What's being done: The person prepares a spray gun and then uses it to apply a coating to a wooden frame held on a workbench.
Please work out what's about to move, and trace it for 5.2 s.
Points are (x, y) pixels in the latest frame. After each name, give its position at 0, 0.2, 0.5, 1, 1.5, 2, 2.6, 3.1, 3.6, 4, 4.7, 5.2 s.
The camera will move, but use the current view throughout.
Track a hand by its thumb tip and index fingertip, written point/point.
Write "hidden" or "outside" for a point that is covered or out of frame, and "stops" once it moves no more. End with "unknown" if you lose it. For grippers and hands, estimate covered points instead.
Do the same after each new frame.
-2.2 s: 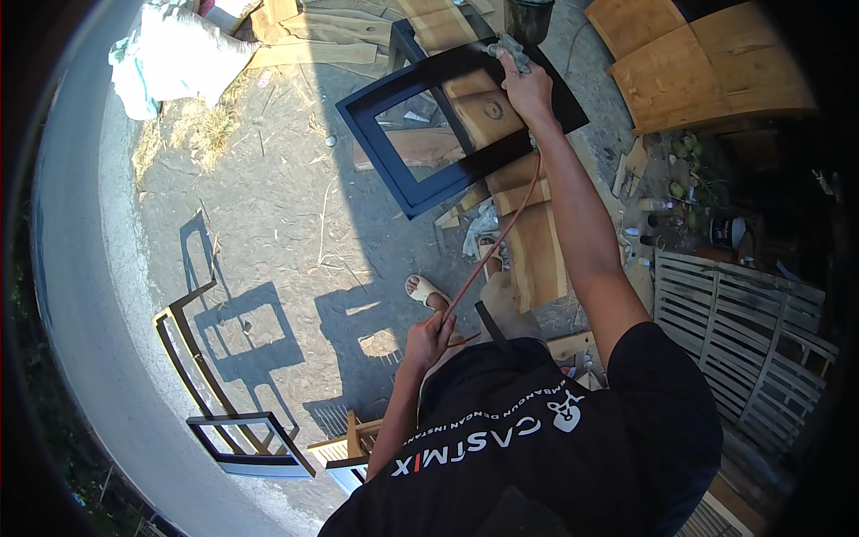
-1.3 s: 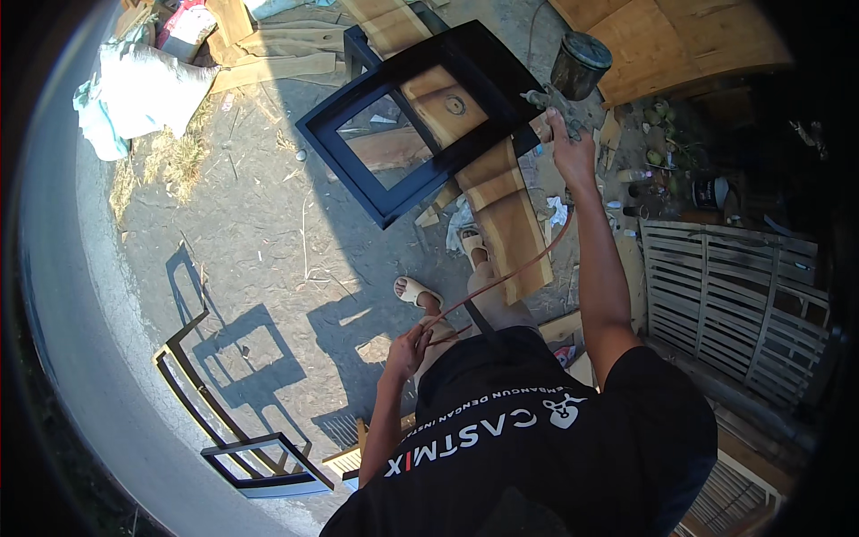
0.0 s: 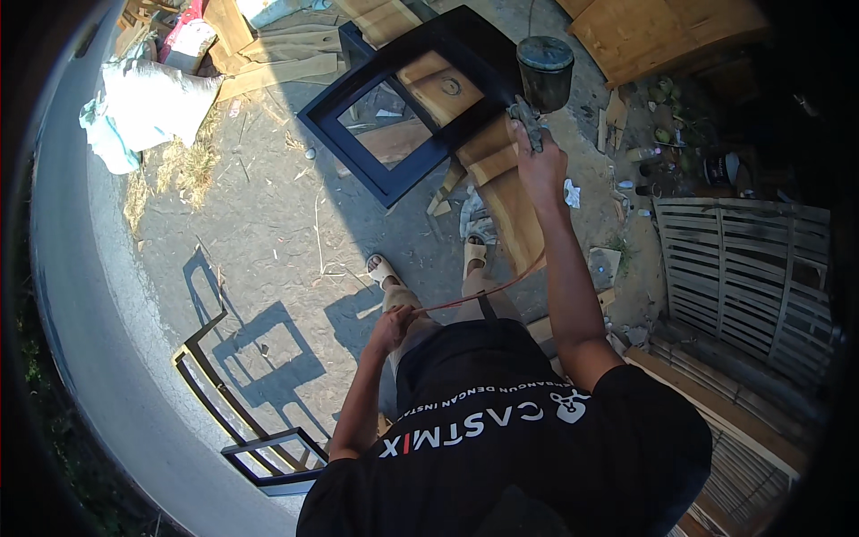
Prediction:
spray gun with paint cup: (537, 97) (520, 82) (466, 40) (504, 94) (527, 95) (477, 41) (568, 74) (520, 12) (562, 55) (508, 12) (549, 154) (586, 126)
red air hose: (499, 287) (471, 280) (441, 245) (452, 288) (443, 282) (435, 245) (472, 264) (493, 204) (554, 244) (533, 203) (521, 302) (543, 284)
left hand: (417, 317)/(417, 315) (397, 313)/(396, 312) (381, 313)/(378, 311) (367, 312)/(364, 310) (366, 312)/(363, 310) (374, 308)/(378, 306) (395, 304)/(389, 302) (435, 293)/(426, 291) (480, 301)/(470, 302) (493, 293)/(481, 298) (448, 339)/(439, 342) (472, 332)/(467, 329)
right hand: (515, 123)/(529, 137) (493, 101)/(510, 117) (441, 59)/(459, 78) (474, 112)/(495, 129) (496, 108)/(512, 129) (448, 58)/(464, 77) (540, 84)/(553, 106) (501, 21)/(504, 39) (558, 75)/(555, 89) (500, 24)/(502, 42) (543, 187)/(534, 186) (574, 154)/(569, 154)

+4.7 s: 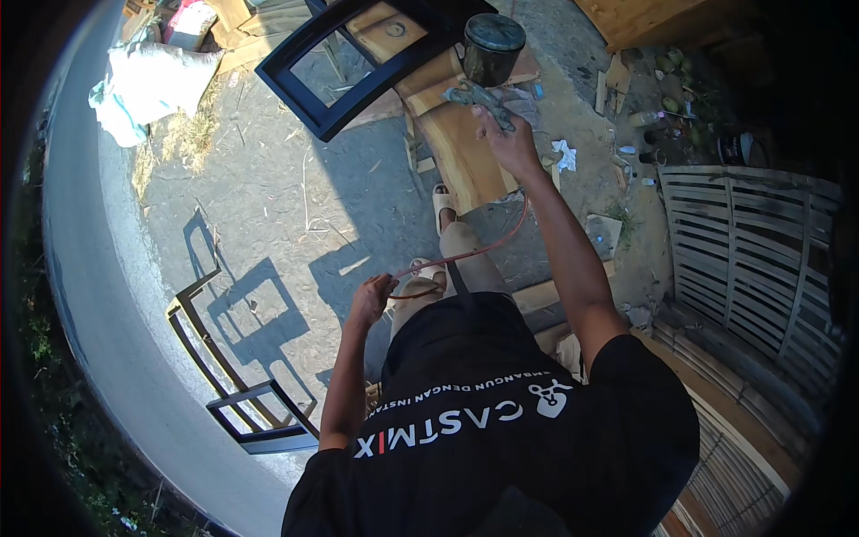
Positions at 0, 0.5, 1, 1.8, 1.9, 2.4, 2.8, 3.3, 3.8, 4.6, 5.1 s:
spray gun with paint cup: (486, 78) (518, 41) (349, 122) (260, 119) (263, 120) (317, 189) (257, 121) (244, 93) (290, 177) (249, 61) (213, 107)
red air hose: (481, 250) (505, 230) (478, 248) (255, 245) (256, 247) (266, 294) (213, 242) (191, 212) (204, 198) (182, 102) (172, 106)
left hand: (397, 283)/(389, 286) (423, 277)/(419, 275) (348, 293)/(346, 287) (283, 374)/(285, 373) (280, 371)/(283, 370) (209, 282)/(213, 279) (188, 275)/(191, 274) (167, 203)/(171, 205) (179, 138)/(182, 139) (225, 54)/(227, 56) (257, 5)/(260, 7)
right hand: (480, 111)/(475, 114) (503, 69)/(508, 75) (347, 170)/(361, 168) (239, 143)/(260, 145) (243, 147)/(265, 149) (284, 205)/(305, 210) (232, 145)/(253, 151) (221, 106)/(239, 118) (268, 156)/(285, 185) (227, 62)/(234, 78) (203, 93)/(212, 101)

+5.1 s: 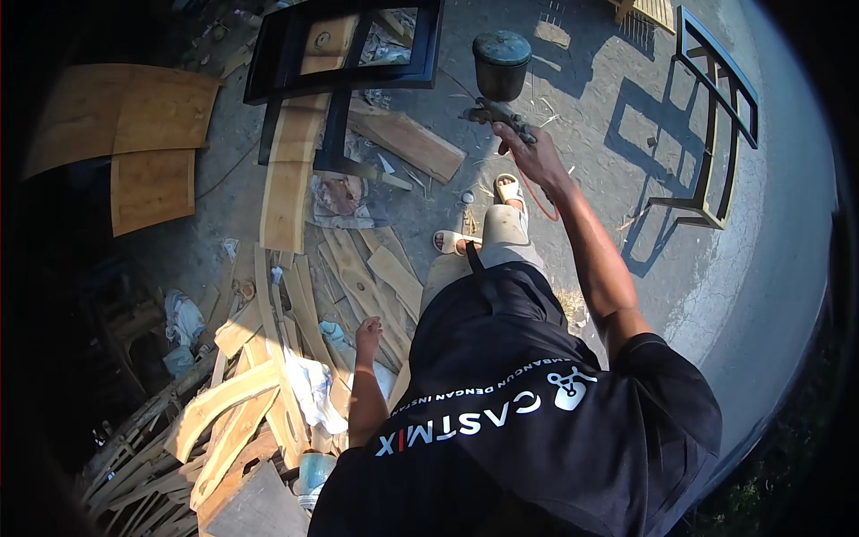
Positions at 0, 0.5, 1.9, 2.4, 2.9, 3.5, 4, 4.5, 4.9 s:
spray gun with paint cup: (499, 91) (520, 7) outside (524, 18) (480, 104) (404, 115) (284, 111) (242, 122) (351, 123)
red air hose: (544, 209) (551, 126) (579, 92) (549, 96) (441, 93) (379, 242) (318, 139) (185, 170) (305, 218)
left hand: (376, 319)/(378, 316) (392, 348)/(393, 347) (433, 325)/(433, 325) (423, 314)/(424, 314) (351, 302)/(355, 301) (299, 315)/(303, 315) (293, 320)/(297, 320) (241, 292)/(245, 292) (237, 286)/(242, 287)
right hand: (495, 124)/(499, 133) (513, 15)/(509, 36) (518, 8)/(515, 25) (530, 44)/(529, 60) (464, 144)/(473, 151) (371, 148)/(388, 157) (272, 150)/(296, 155) (234, 156)/(255, 156) (317, 139)/(337, 150)

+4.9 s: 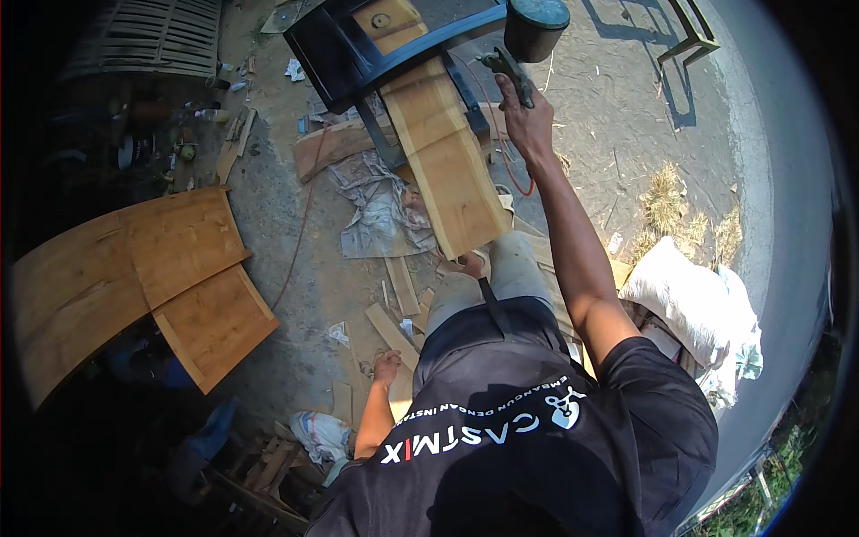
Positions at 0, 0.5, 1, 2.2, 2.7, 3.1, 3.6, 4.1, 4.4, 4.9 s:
spray gun with paint cup: (523, 51) (602, 39) (599, 43) (381, 110) (499, 67) (608, 41) (524, 20) (383, 65) (352, 81) (315, 30)
red air hose: (515, 177) (560, 149) (553, 143) (495, 158) (490, 160) (554, 151) (324, 177) (486, 92) (267, 230) (259, 239)
left hand: (396, 352)/(401, 350) (386, 330)/(389, 330) (383, 318)/(386, 320) (379, 347)/(383, 347) (377, 341)/(382, 341) (374, 327)/(377, 328) (401, 319)/(405, 317) (403, 333)/(407, 331) (397, 338)/(401, 336) (411, 339)/(415, 336)
right hand: (498, 77)/(506, 93) (574, 51)/(574, 71) (571, 55)/(568, 74) (391, 153)/(412, 147) (475, 103)/(487, 107) (578, 51)/(578, 71) (519, 56)/(527, 64) (393, 111)/(414, 104) (361, 127)/(382, 120) (314, 61)/(340, 54)

